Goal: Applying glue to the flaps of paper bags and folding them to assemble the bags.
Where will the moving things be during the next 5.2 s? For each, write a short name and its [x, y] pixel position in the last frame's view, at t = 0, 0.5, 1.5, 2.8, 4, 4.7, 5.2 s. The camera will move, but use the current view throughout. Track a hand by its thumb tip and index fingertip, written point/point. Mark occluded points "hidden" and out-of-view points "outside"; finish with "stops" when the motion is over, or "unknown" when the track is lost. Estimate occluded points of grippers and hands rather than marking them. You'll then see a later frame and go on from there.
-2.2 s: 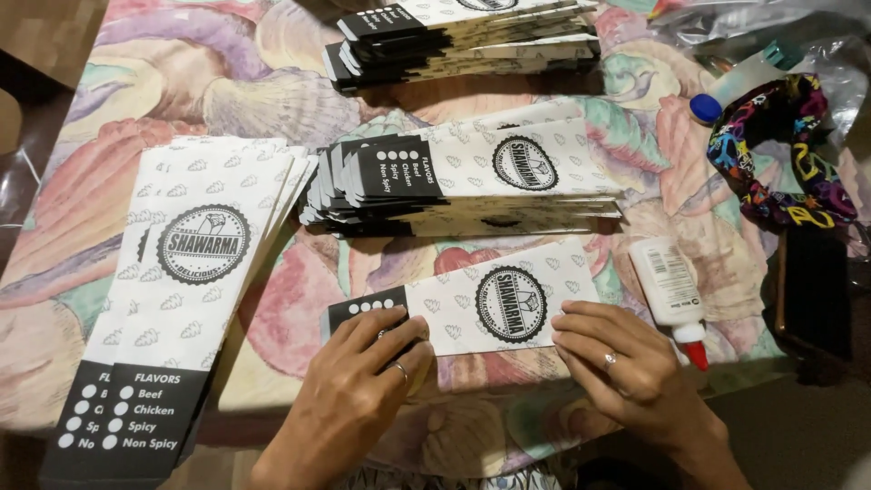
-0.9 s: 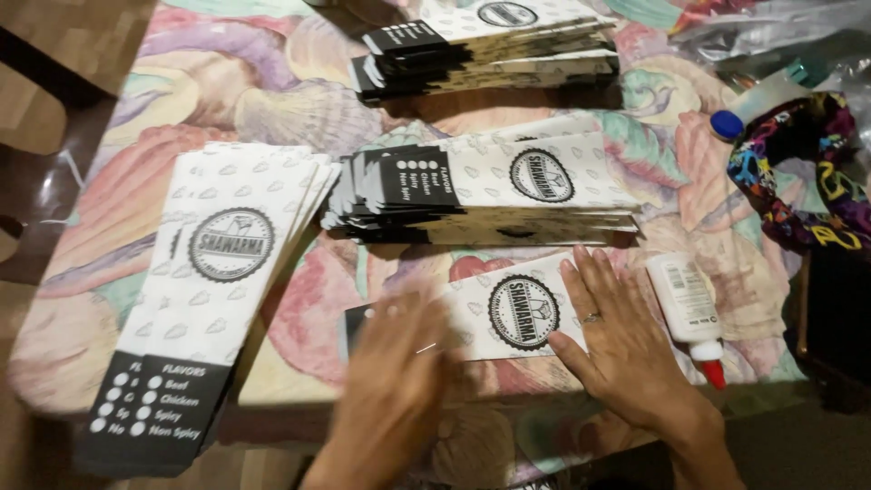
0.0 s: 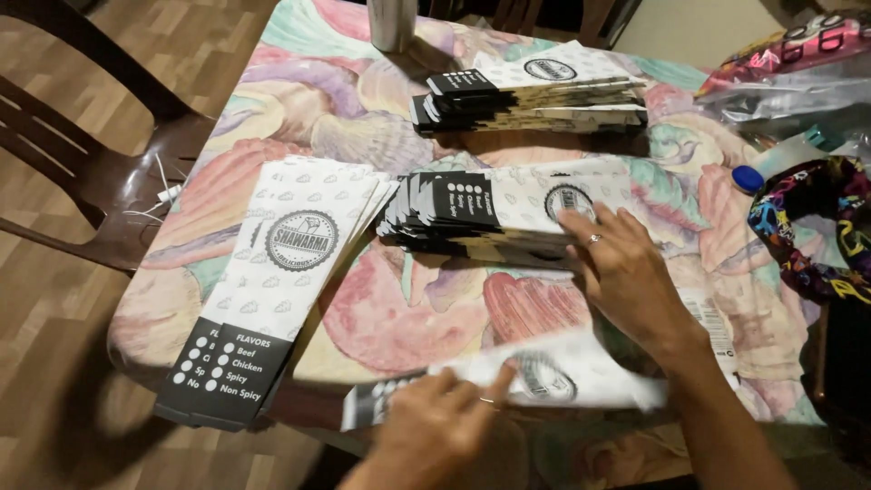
white glue bottle with red tip: [713, 333] [713, 333] [739, 395] [752, 395] [694, 329] [710, 333] [710, 333]
black and white shawarma paper bag: [501, 381] [285, 282] stops
black and white shawarma paper bag: [524, 201] [520, 335] [526, 333] [522, 318] [525, 335] stops
left hand: [487, 390]/[508, 360] [264, 286]/[217, 247] [470, 326]/[452, 341] [469, 310]/[460, 319] [486, 369]/[472, 342] [502, 424]/[519, 349] [446, 414]/[397, 324]
right hand: [567, 257]/[563, 216] [560, 387]/[549, 355] [725, 426]/[744, 390] [735, 393]/[800, 388] [698, 332]/[710, 328] [512, 438]/[546, 354] [594, 424]/[642, 352]

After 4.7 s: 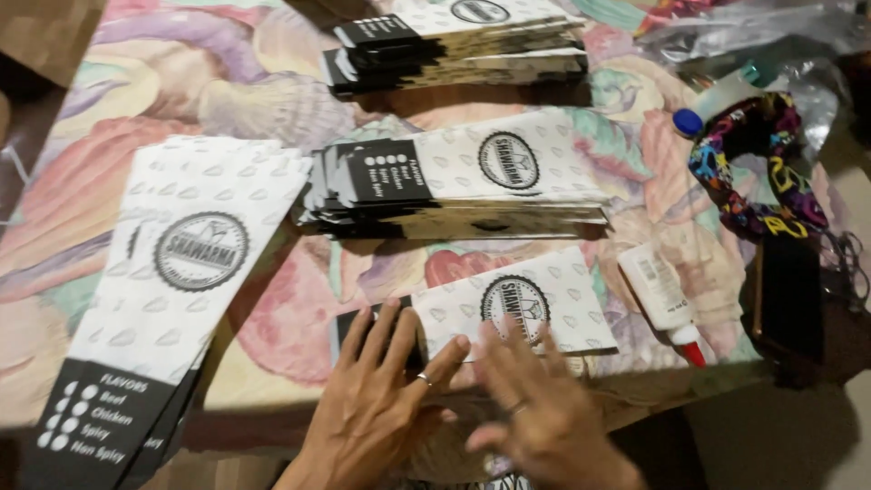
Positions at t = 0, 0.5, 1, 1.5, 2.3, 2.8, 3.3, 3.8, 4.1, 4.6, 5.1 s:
black and white shawarma paper bag: [470, 310] [470, 315] [466, 309] [460, 329] [462, 337] [454, 324] [455, 331] [459, 336] [465, 342] [478, 374] [178, 260]
black and white shawarma paper bag: [463, 163] [463, 163] [463, 163] [463, 163] [463, 163] [463, 163] [463, 163] [463, 163] [463, 163] [476, 162] [484, 177]
left hand: [458, 415]/[466, 338] [399, 412]/[328, 329] [441, 383]/[433, 342] [415, 392]/[411, 375] [409, 409]/[414, 380] [388, 422]/[410, 375] [398, 393]/[387, 380] [452, 355]/[428, 315] [441, 387]/[378, 319] [421, 384]/[423, 378] [150, 297]/[87, 287]
right hand: [469, 429]/[496, 340] [553, 396]/[594, 320] [559, 373]/[582, 318] [558, 376]/[545, 361] [543, 377]/[547, 369] [510, 412]/[539, 344] [565, 378]/[585, 336] [479, 372]/[479, 302] [509, 391]/[569, 274] [539, 227]/[534, 181] [538, 226]/[519, 201]

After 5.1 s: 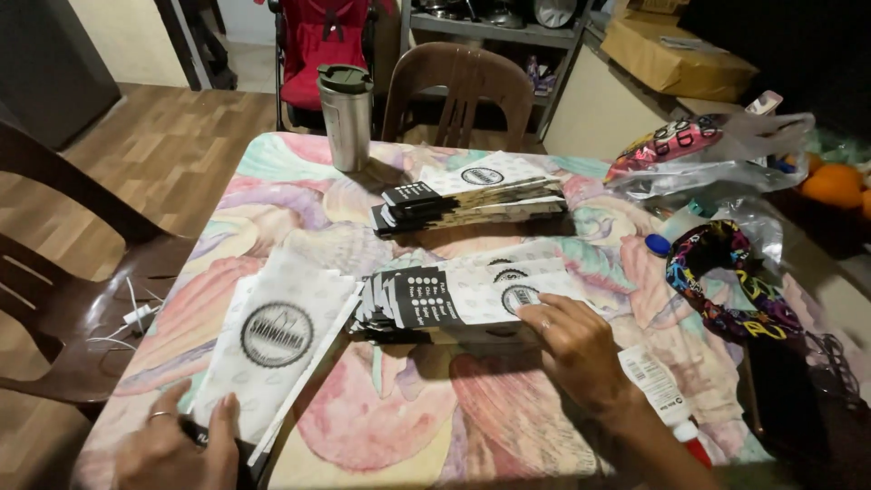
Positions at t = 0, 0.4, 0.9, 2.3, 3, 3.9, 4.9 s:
white glue bottle with red tip: [659, 392] [659, 392] [659, 392] [606, 431] [653, 423] [677, 437] [554, 434]
black and white shawarma paper bag: [259, 365] [254, 386] stops
black and white shawarma paper bag: [490, 297] [468, 416] [474, 414] [480, 406] [481, 406] [484, 403] [478, 391]
left hand: [229, 397]/[187, 387] [413, 459]/[396, 443] [447, 445]/[444, 440] [425, 411]/[423, 407] [428, 411]/[420, 414] [431, 409]/[422, 412] [432, 388]/[427, 396]
right hand: [536, 334]/[518, 315] [507, 470]/[506, 440] [630, 403]/[644, 381] [604, 443]/[630, 409] [649, 428]/[679, 410] [671, 442]/[707, 429] [553, 446]/[583, 422]

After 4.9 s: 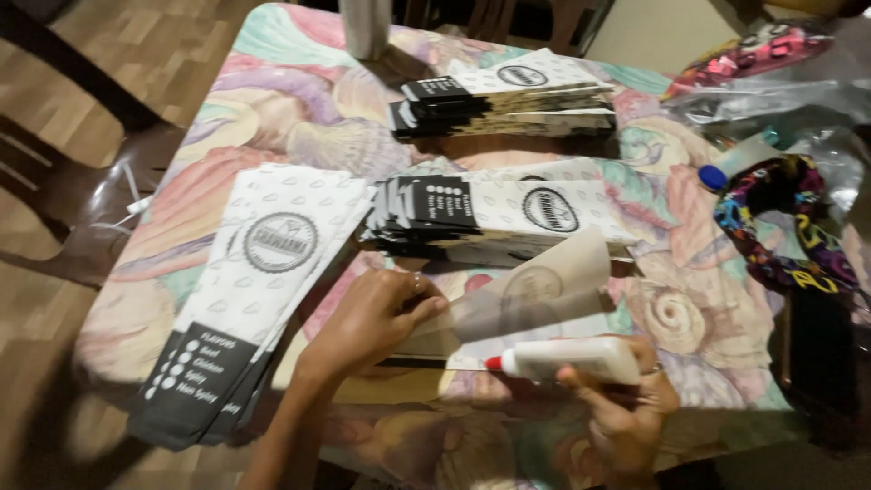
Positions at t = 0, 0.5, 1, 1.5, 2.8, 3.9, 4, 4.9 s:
white glue bottle with red tip: [568, 361] [454, 339] [512, 424] [708, 396] [670, 335] [766, 412] [758, 414] [706, 391]
black and white shawarma paper bag: [493, 310] [499, 295] [489, 329] [484, 330] [251, 286] stops
black and white shawarma paper bag: [508, 207] [508, 207] [508, 207] [508, 207] [499, 338] [500, 337] [499, 336] [498, 326]
left hand: [444, 302]/[438, 309] [440, 300]/[439, 309] [459, 391]/[452, 368] [450, 396]/[453, 363] [437, 386]/[447, 361] [457, 363]/[468, 362] [455, 365]/[467, 358] [445, 321]/[429, 326]
right hand: [564, 371]/[600, 351] [455, 354]/[487, 332] [513, 427]/[525, 352] [707, 380]/[709, 357] [596, 372]/[590, 359] [778, 423]/[770, 401] [787, 432]/[766, 427] [710, 393]/[752, 386]

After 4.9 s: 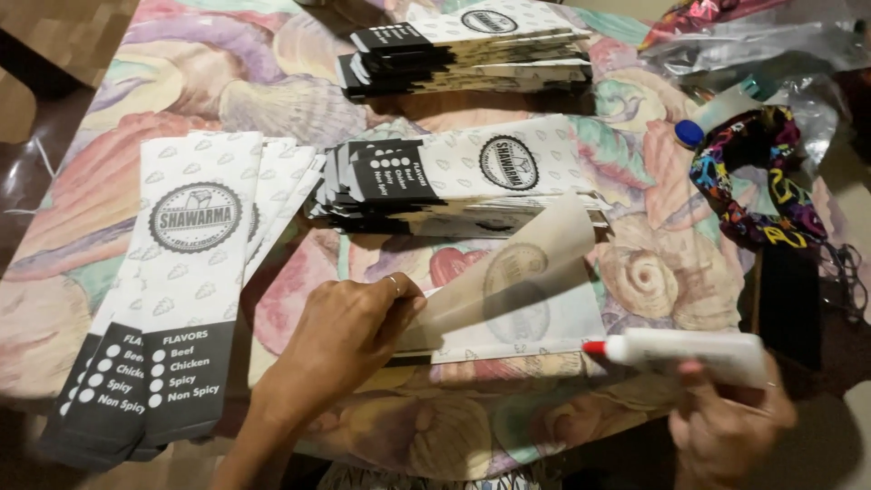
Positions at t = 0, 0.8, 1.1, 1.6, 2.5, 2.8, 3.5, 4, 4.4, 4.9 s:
white glue bottle with red tip: [683, 354] [570, 347] [471, 350] [452, 423] [652, 299] [672, 316] [654, 303] [745, 354] [601, 345] [669, 347]
black and white shawarma paper bag: [474, 302] [478, 295] [478, 290] [473, 319] [388, 296] [190, 278] [181, 283] stops
black and white shawarma paper bag: [465, 166] [465, 166] [465, 166] [465, 166] [465, 166] [466, 167] [468, 316] [465, 313] [474, 309] [474, 310]
left hand: [416, 302]/[400, 308] [415, 294]/[407, 301] [414, 289]/[409, 298] [421, 370]/[428, 339] [288, 363]/[273, 338] [118, 315]/[93, 308] [421, 366]/[435, 345] [403, 354]/[420, 344] [412, 312]/[394, 318] [411, 305]/[396, 312]
right hand: [687, 356]/[728, 346] [578, 362]/[633, 336] [472, 372]/[510, 338] [474, 438]/[471, 335] [654, 293]/[661, 262] [538, 229]/[519, 185] [656, 326]/[669, 293] [726, 371]/[760, 380] [588, 367]/[628, 341] [663, 364]/[710, 342]

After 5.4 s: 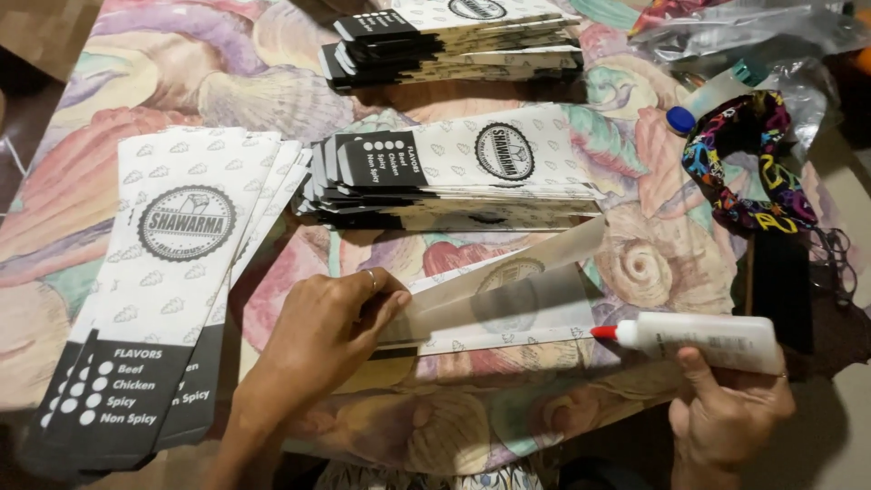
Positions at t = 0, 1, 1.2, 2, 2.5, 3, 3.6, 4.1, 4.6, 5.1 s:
white glue bottle with red tip: [697, 340] [454, 382] [495, 401] [647, 270] [678, 308] [656, 287] [674, 337] [686, 331] [586, 331] [447, 337]
black and white shawarma paper bag: [470, 299] [461, 304] [458, 304] [367, 289] [181, 275] [225, 258] stops
black and white shawarma paper bag: [460, 155] [460, 155] [460, 155] [460, 155] [473, 202] [469, 303] [481, 299] [477, 297] [481, 291] [481, 281]
left hand: [402, 298]/[385, 310] [403, 322]/[406, 316] [425, 382]/[419, 338] [277, 339]/[285, 352] [134, 322]/[93, 313] [418, 354]/[429, 327] [417, 307]/[403, 313] [417, 290]/[392, 302] [417, 285]/[392, 302] [411, 278]/[398, 295]
right hand: [680, 346]/[731, 335] [462, 402]/[471, 336] [504, 416]/[510, 363] [635, 263]/[644, 228] [537, 245]/[516, 229] [661, 301]/[675, 269] [675, 346]/[732, 326] [683, 334]/[734, 323] [587, 342]/[631, 316] [440, 351]/[479, 324]

